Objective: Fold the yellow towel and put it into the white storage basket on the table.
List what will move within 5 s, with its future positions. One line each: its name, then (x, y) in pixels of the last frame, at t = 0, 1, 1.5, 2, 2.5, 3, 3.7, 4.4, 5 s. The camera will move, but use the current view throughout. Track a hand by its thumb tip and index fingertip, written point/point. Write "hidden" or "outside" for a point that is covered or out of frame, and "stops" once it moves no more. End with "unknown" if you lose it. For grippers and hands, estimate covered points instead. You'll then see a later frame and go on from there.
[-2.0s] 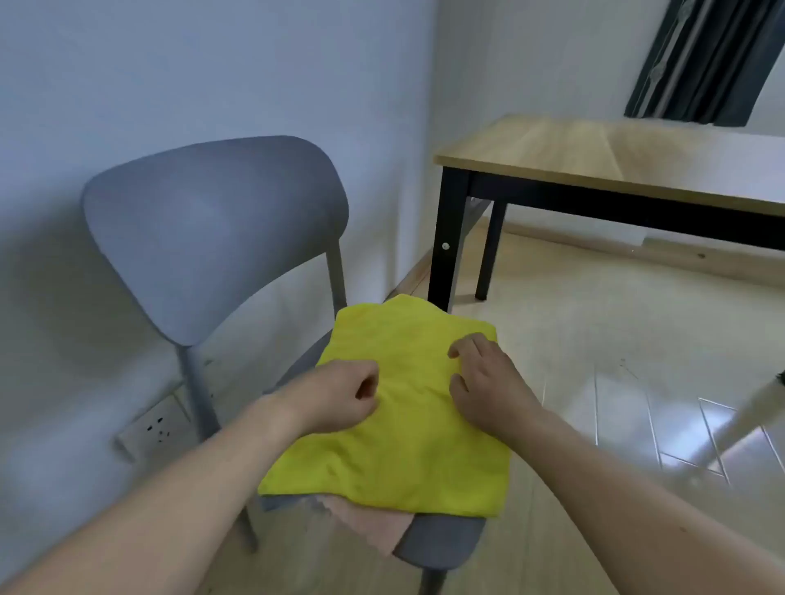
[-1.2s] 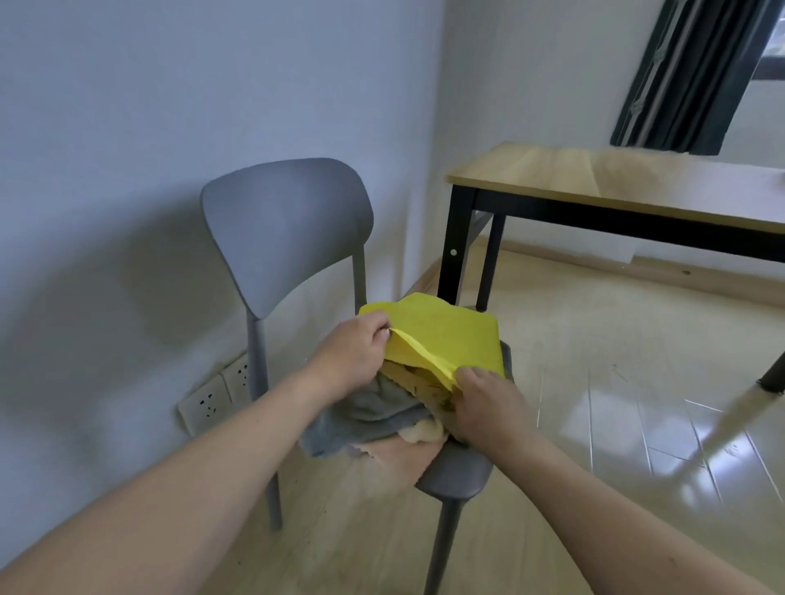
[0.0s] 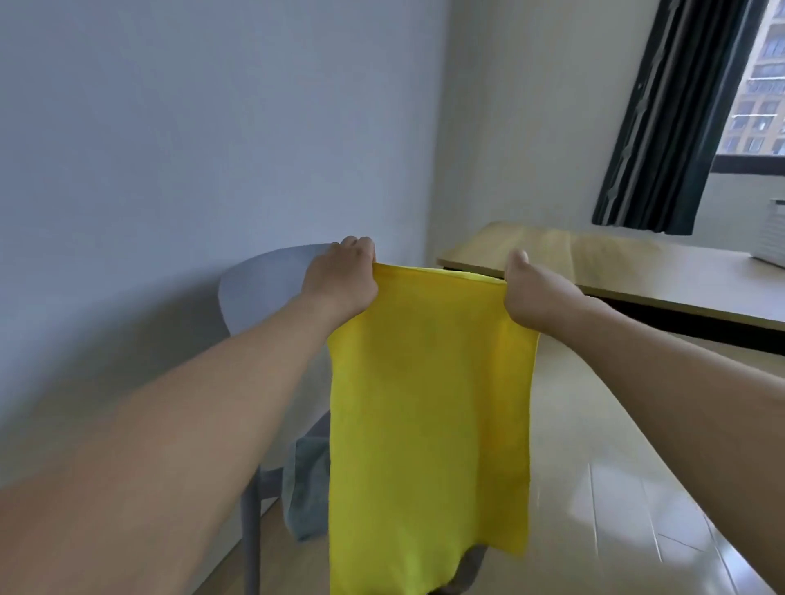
yellow towel: (429, 417) (425, 476) (422, 475) (432, 456) (453, 462) (436, 527) (430, 543) (443, 545) (436, 542)
left hand: (353, 270)/(366, 264) (387, 535)/(392, 532) (402, 542)/(397, 535) (400, 496)/(392, 493) (359, 413)/(362, 408) (363, 477)/(366, 491) (355, 501)/(361, 505) (356, 485)/(366, 490) (353, 477)/(350, 482)
right hand: (529, 286)/(512, 275) (521, 503)/(513, 501) (500, 506)/(505, 516) (528, 460)/(516, 433) (528, 401)/(534, 399) (538, 430)/(534, 438) (548, 433)/(538, 454) (531, 462)/(529, 457) (528, 461)/(523, 460)

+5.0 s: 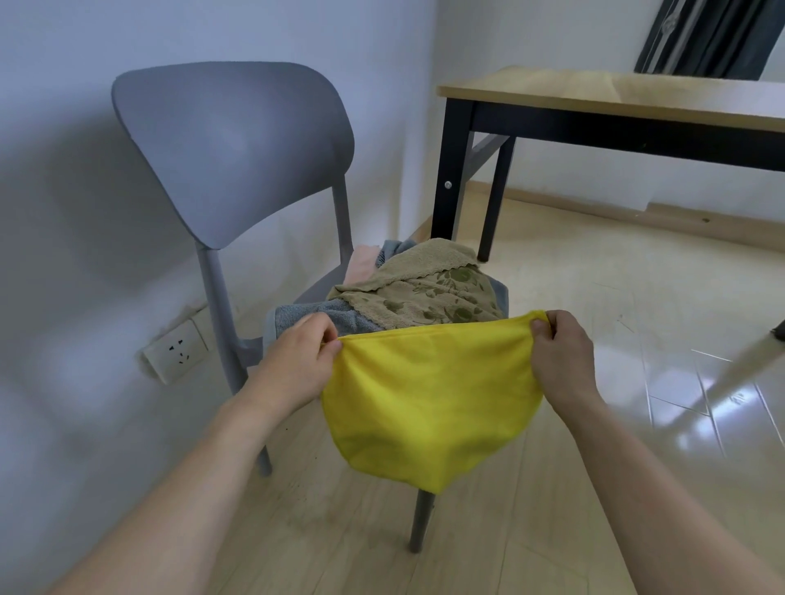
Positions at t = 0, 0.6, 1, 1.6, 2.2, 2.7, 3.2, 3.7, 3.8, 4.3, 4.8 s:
yellow towel: (432, 399) (440, 399) (442, 387) (418, 420) (418, 380) (427, 384) (442, 381) (449, 386) (447, 386) (445, 394) (450, 395)
left hand: (337, 337)/(333, 342) (331, 346)/(340, 352) (350, 308)/(326, 339) (391, 250)/(369, 299) (398, 303)/(391, 284) (419, 309)/(403, 287) (374, 311)/(382, 326) (385, 308)/(374, 334) (390, 317)/(383, 338) (400, 313)/(380, 337) (414, 355)/(414, 368)
right hand: (542, 317)/(536, 317) (532, 303)/(530, 316) (587, 286)/(568, 292) (535, 287)/(535, 278) (459, 319)/(444, 295) (449, 312)/(447, 299) (483, 300)/(486, 305) (493, 301)/(479, 276) (493, 303)/(481, 286) (489, 317)/(462, 297) (488, 313)/(472, 303)

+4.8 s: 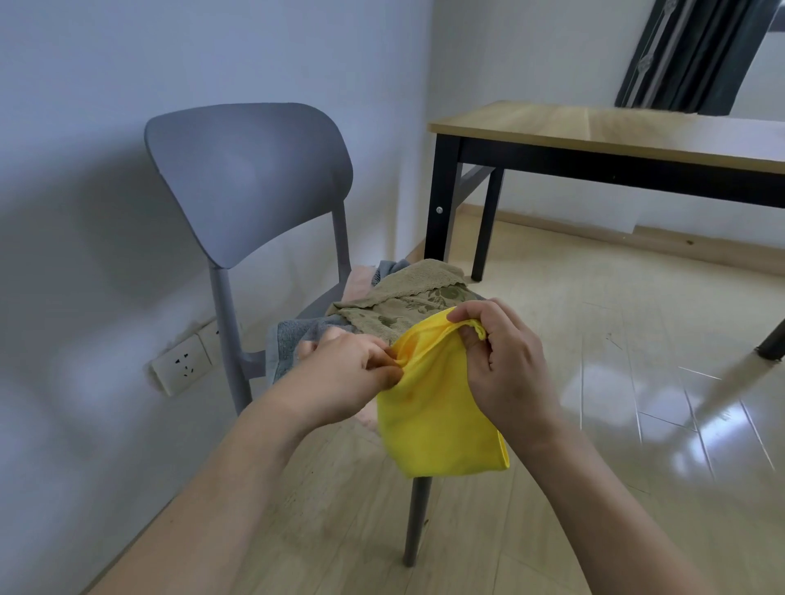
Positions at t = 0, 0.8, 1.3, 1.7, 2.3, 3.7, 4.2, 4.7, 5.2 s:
yellow towel: (435, 399) (428, 397) (418, 422) (428, 424) (423, 427) (433, 382) (404, 365) (420, 354) (430, 347)
left hand: (404, 363)/(404, 376) (375, 325)/(364, 332) (377, 352)/(385, 351) (388, 359)/(400, 355) (385, 359)/(385, 361) (397, 368)/(405, 362) (350, 336)/(336, 324) (362, 329)/(361, 342) (381, 332)/(386, 334)
right hand: (468, 325)/(454, 316) (474, 328)/(477, 322) (466, 363)/(458, 357) (468, 371)/(477, 370) (461, 381)/(470, 373) (479, 301)/(476, 303) (452, 345)/(456, 347) (468, 313)/(467, 314) (477, 325)/(485, 298)

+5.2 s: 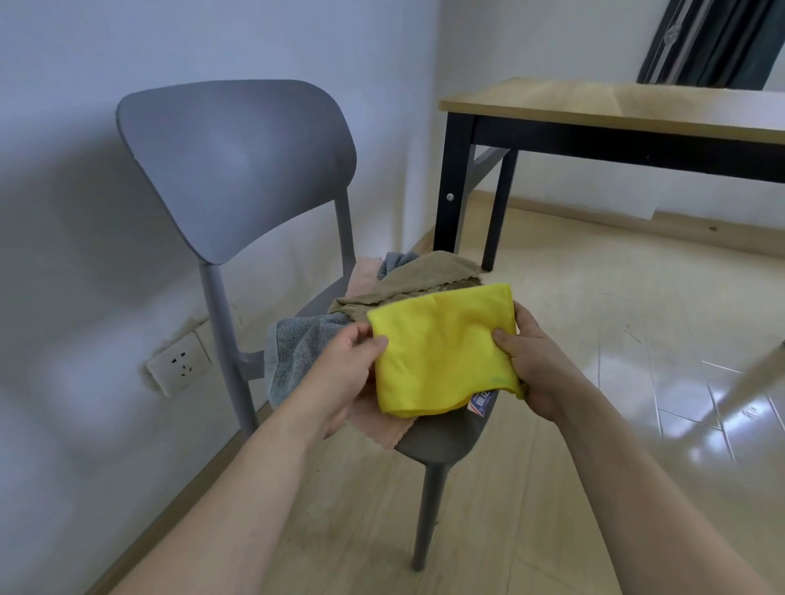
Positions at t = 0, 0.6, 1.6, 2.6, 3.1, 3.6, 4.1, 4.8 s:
yellow towel: (442, 350) (448, 354) (421, 360) (443, 365) (409, 348) (440, 360) (432, 379) (432, 373)
left hand: (387, 334)/(392, 337) (412, 366)/(400, 380) (364, 347)/(353, 370) (396, 325)/(398, 308) (374, 314)/(354, 313) (407, 333)/(397, 285) (407, 324)/(402, 329) (391, 313)/(392, 312)
right hand: (494, 325)/(501, 295) (496, 335)/(508, 316) (481, 323)/(491, 324) (439, 363)/(458, 325) (423, 370)/(451, 324) (470, 339)/(468, 329) (469, 374)/(470, 390) (483, 322)/(461, 326)

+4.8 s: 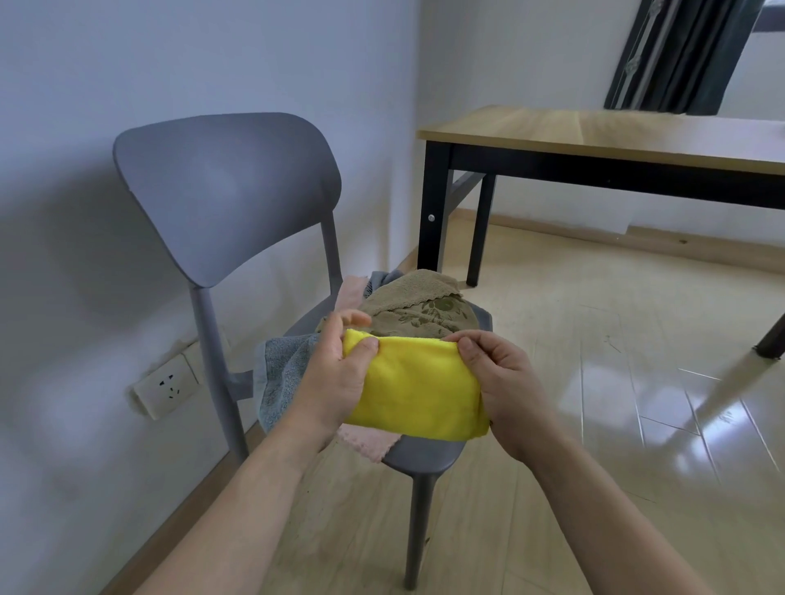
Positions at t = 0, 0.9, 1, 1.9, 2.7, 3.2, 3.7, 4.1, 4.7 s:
yellow towel: (415, 386) (414, 393) (421, 377) (474, 45) outside outside outside outside outside
left hand: (375, 330)/(375, 330) (371, 343)/(370, 363) (378, 323)/(373, 330) outside/(466, 6) outside outside outside outside outside
right hand: (461, 337)/(440, 341) (471, 331)/(457, 340) (479, 317)/(464, 328) outside outside outside outside outside outside

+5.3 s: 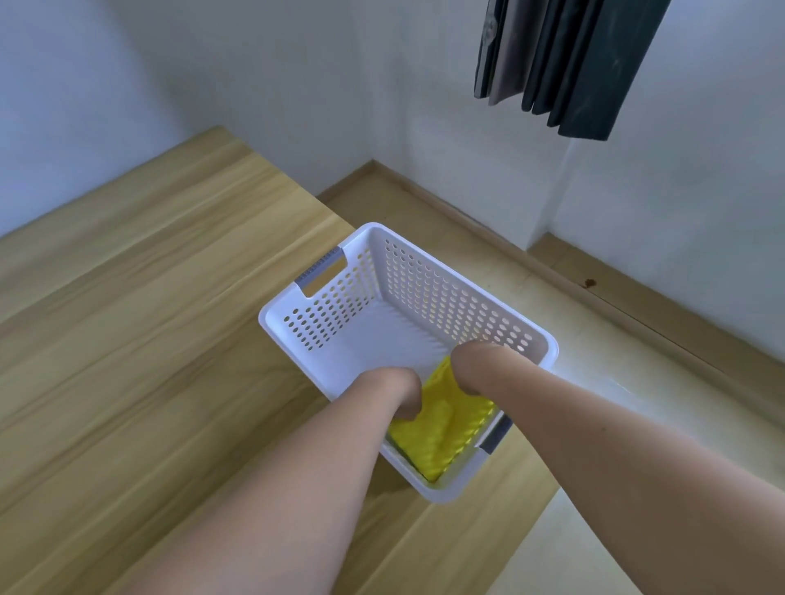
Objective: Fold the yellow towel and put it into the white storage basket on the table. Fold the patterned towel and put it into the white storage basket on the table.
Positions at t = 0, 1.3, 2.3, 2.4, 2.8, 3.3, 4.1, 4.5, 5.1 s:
yellow towel: (442, 420) (449, 400) (449, 400) (449, 400) (449, 400) hidden hidden hidden hidden
left hand: (404, 407)/(396, 416) (342, 358)/(341, 345) outside outside outside outside outside outside outside
right hand: (477, 377)/(477, 378) (445, 355)/(443, 361) outside outside outside outside outside outside outside

